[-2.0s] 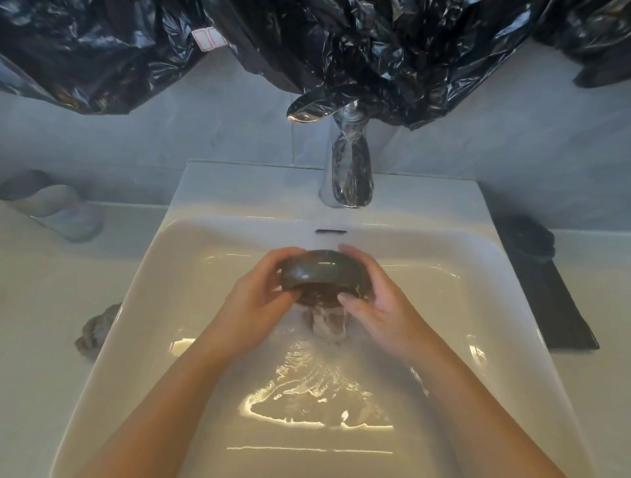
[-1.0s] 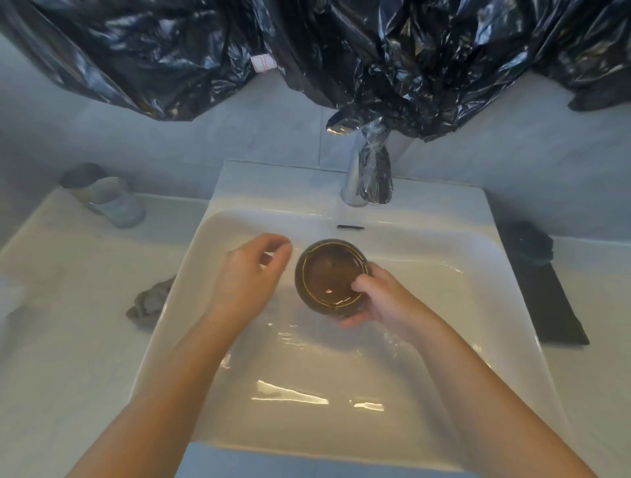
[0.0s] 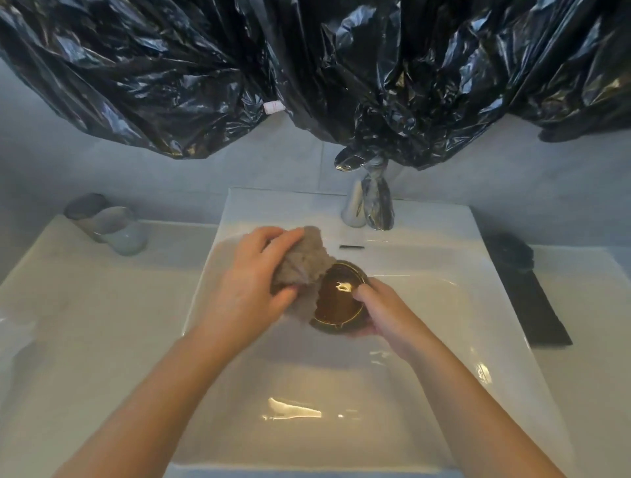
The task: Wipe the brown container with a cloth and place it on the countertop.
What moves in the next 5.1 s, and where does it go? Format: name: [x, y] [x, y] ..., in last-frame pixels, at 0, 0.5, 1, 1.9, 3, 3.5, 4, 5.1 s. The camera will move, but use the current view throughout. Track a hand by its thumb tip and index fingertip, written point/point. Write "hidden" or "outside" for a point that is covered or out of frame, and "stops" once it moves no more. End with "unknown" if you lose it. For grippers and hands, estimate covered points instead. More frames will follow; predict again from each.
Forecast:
brown glazed ceramic container: [340, 297] [363, 290] [364, 288] [370, 283] [367, 287] [365, 290] [369, 287] [368, 284]
gray-brown cloth: [304, 266] [360, 317] [363, 308] [368, 309] [368, 315] [367, 317] [368, 314] [368, 308]
left hand: [293, 288]/[298, 239] [355, 315]/[357, 304] [378, 325]/[369, 299] [383, 337]/[385, 298] [370, 327]/[380, 305] [363, 330]/[371, 314] [375, 325]/[375, 302] [383, 322]/[378, 301]
right hand: [352, 292]/[341, 288] [371, 277]/[368, 287] [364, 263]/[349, 268] [381, 269]/[362, 251] [373, 260]/[344, 274] [376, 258]/[349, 257] [382, 254]/[349, 254] [383, 261]/[351, 250]

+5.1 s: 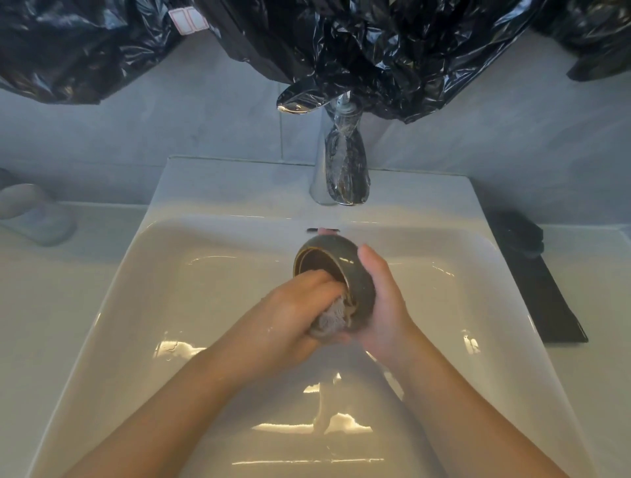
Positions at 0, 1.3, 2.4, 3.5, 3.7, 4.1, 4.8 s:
brown glazed ceramic container: [335, 280] [343, 276] [348, 278] [353, 273] [351, 269] [349, 275] [356, 274]
gray-brown cloth: [333, 315] [336, 288] [342, 289] [347, 269] [339, 267] [337, 266] [343, 274]
left hand: [356, 331]/[351, 301] [322, 288]/[340, 258] [319, 291]/[352, 283] [329, 288]/[351, 292] [303, 252]/[319, 243] [335, 278]/[340, 263] [342, 278]/[359, 261]
right hand: [354, 248]/[317, 233] [362, 247]/[317, 246] [374, 252]/[324, 257] [392, 253]/[341, 247] [388, 244]/[332, 236] [371, 243]/[344, 231] [382, 243]/[347, 238]

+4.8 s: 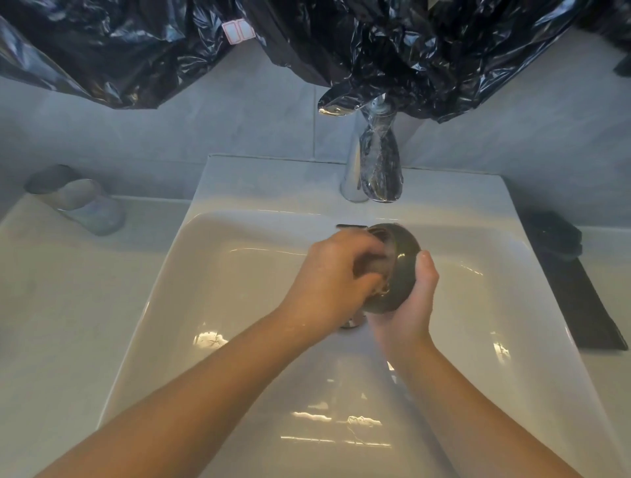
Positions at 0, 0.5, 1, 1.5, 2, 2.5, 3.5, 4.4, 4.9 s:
brown glazed ceramic container: [385, 268] [377, 269] [373, 274] [360, 276] [351, 273] [335, 287] [327, 277] [326, 266] [330, 320]
gray-brown cloth: [373, 268] [356, 271] [370, 276] [291, 238] [304, 286] [294, 288] [286, 267] [284, 260] [317, 277]
left hand: [371, 272]/[389, 256] [378, 272]/[361, 280] [354, 281]/[383, 264] [274, 206]/[280, 182] [314, 259]/[310, 233] [325, 255]/[321, 235] [300, 251]/[304, 228] [297, 253]/[298, 221] [316, 288]/[338, 261]
right hand: [413, 239]/[377, 234] [377, 259]/[380, 222] [405, 249]/[361, 246] [394, 244]/[342, 244] [388, 241]/[341, 248] [353, 254]/[338, 255] [345, 266]/[340, 243] [350, 275]/[343, 238] [337, 306]/[326, 297]

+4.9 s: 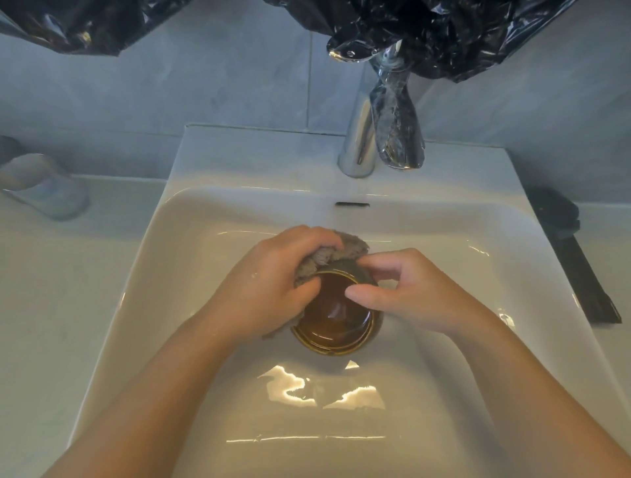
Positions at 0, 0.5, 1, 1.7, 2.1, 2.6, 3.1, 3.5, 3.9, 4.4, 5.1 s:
brown glazed ceramic container: [337, 307] [336, 279] [339, 264] [338, 306] [343, 303] [335, 283] [341, 267] [343, 252] [359, 245] [346, 269] [355, 249]
gray-brown cloth: [320, 260] [298, 241] [293, 231] [331, 251] [323, 262] [291, 304] [295, 262] [288, 233] [333, 213] [329, 226] [302, 271]
left hand: [320, 273]/[343, 242] [309, 252]/[320, 218] [307, 242]/[311, 209] [317, 276]/[342, 244] [318, 279]/[341, 250] [317, 264]/[314, 245] [302, 210]/[321, 221] [282, 221]/[312, 218] [331, 241]/[341, 200] [319, 220]/[338, 196] [303, 220]/[320, 205]
right hand: [346, 292]/[333, 283] [358, 283]/[336, 266] [360, 275]/[342, 259] [345, 306]/[333, 283] [352, 304]/[337, 277] [320, 330]/[305, 221] [340, 317]/[338, 220] [364, 257]/[300, 232] [369, 238]/[308, 220] [352, 265]/[316, 236] [359, 256]/[326, 224]

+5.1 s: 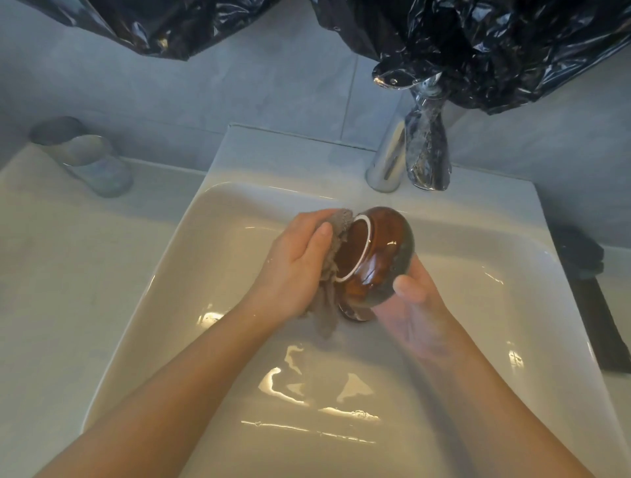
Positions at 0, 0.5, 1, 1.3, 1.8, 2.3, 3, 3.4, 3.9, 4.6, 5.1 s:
brown glazed ceramic container: [373, 258] [373, 253] [376, 252] [372, 255] [382, 254] [381, 262] [329, 309] [335, 317] [347, 324] outside [617, 314]
gray-brown cloth: [329, 266] [324, 313] [316, 255] [340, 245] [341, 260] [327, 280] [138, 247] [121, 275] [121, 275] [121, 275] hidden
left hand: [328, 225]/[345, 213] [328, 244]/[349, 270] [305, 225]/[318, 202] [340, 250]/[358, 223] [334, 269]/[361, 249] [331, 281]/[357, 263] [151, 260]/[140, 236] [169, 212]/[179, 197] [347, 294]/[316, 285] outside/[608, 293] [595, 318]/[559, 296]
right hand: [376, 264]/[348, 231] [354, 290]/[392, 213] [383, 262]/[348, 228] [376, 254]/[341, 229] [385, 255]/[341, 235] [387, 254]/[340, 243] [341, 319]/[318, 273] [335, 328]/[318, 287] [312, 351]/[357, 254] outside outside

